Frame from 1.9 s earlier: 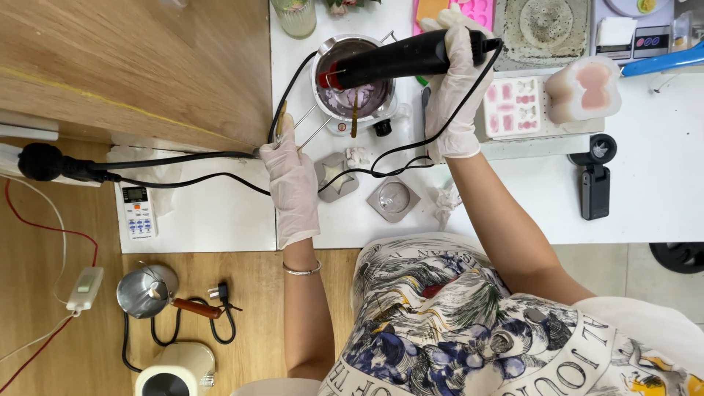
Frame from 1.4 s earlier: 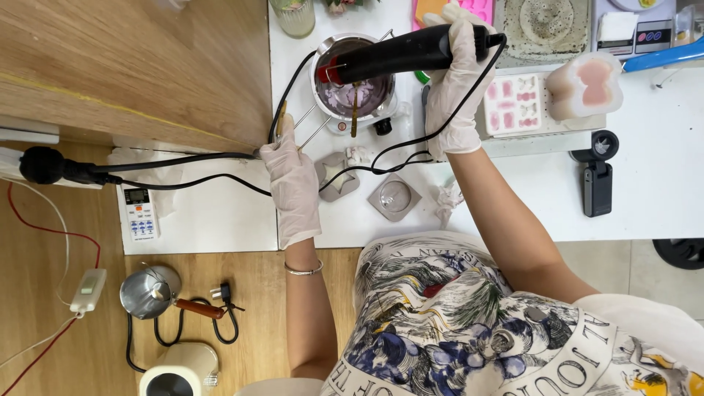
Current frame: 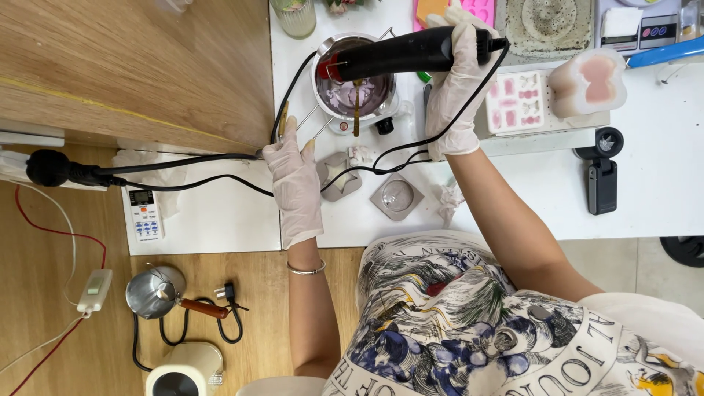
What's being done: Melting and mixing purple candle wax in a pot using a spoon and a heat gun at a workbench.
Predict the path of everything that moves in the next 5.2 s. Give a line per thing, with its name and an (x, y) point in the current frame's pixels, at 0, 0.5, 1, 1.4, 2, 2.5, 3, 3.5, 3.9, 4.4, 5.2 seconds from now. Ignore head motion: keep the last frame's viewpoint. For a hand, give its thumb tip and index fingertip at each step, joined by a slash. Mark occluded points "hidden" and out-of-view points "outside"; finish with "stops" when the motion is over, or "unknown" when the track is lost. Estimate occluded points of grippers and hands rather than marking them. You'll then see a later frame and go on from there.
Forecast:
left hand: (312, 146)/(289, 120) (315, 148)/(292, 120) (317, 152)/(294, 123) (318, 152)/(295, 124) (318, 154)/(296, 125) (319, 153)/(297, 125) (313, 151)/(295, 117) (298, 142)/(282, 105) (303, 135)/(283, 103) stops
right hand: (466, 27)/(467, 16) (470, 28)/(469, 16) (467, 27)/(469, 15) (472, 23)/(471, 14) (465, 21)/(467, 9) (467, 24)/(471, 8) (465, 20)/(471, 13) (455, 7)/(462, 4) (451, 10)/(449, 2) (448, 11)/(452, 2) (444, 12)/(444, 4)

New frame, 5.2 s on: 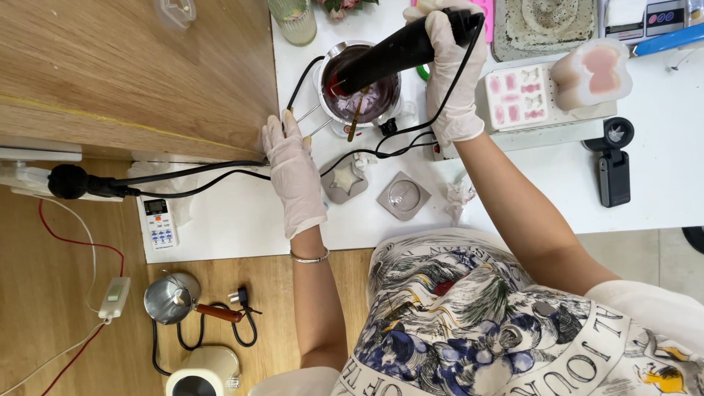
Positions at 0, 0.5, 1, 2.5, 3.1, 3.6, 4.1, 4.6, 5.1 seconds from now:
left hand: (303, 140)/(285, 110) (291, 141)/(280, 95) (306, 126)/(285, 88) stops
right hand: (436, 16)/(436, 9) (451, 13)/(456, 9) (457, 19)/(462, 14) (453, 22)/(457, 18) (452, 22)/(458, 18) (458, 20)/(463, 20) (453, 18)/(456, 18) stops

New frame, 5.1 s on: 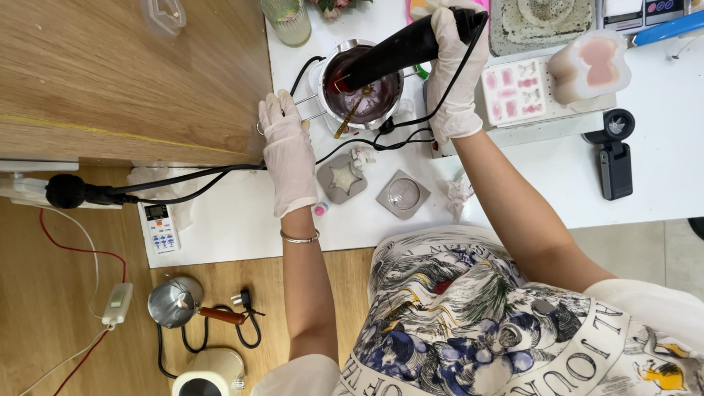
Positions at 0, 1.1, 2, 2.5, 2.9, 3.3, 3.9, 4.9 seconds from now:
left hand: (302, 123)/(281, 90) (295, 120)/(285, 82) (285, 81)/(288, 58) (281, 90)/(289, 57) (282, 91)/(289, 57) (281, 91)/(289, 56) (283, 91)/(290, 57) (283, 94)/(284, 50)
right hand: (443, 15)/(447, 11) (456, 2)/(458, 8) (467, 20)/(478, 10) (462, 21)/(473, 10) (457, 23)/(468, 13) (457, 25)/(467, 13) (452, 28)/(459, 15) (446, 23)/(455, 16)

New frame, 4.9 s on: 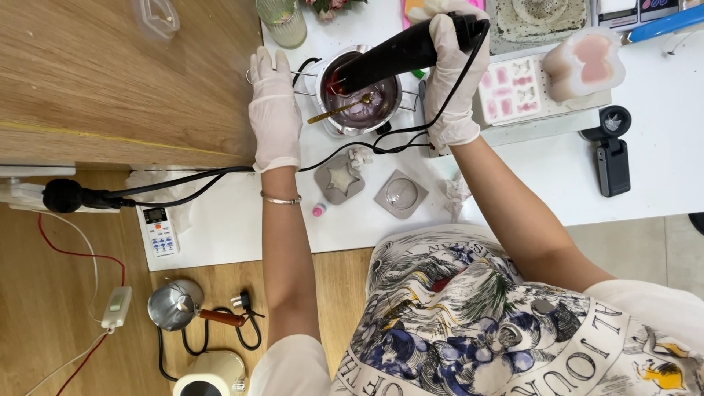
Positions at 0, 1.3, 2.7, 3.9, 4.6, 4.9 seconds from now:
left hand: (278, 95)/(277, 50) (289, 105)/(288, 74) (303, 75)/(306, 74) (308, 84)/(311, 65) (302, 85)/(311, 60) (311, 73)/(306, 69)
right hand: (440, 20)/(449, 13) (455, 14)/(461, 21) (434, 10)/(433, 4) (439, 14)/(443, 6) (441, 18)/(440, 7) (444, 22)/(447, 8)

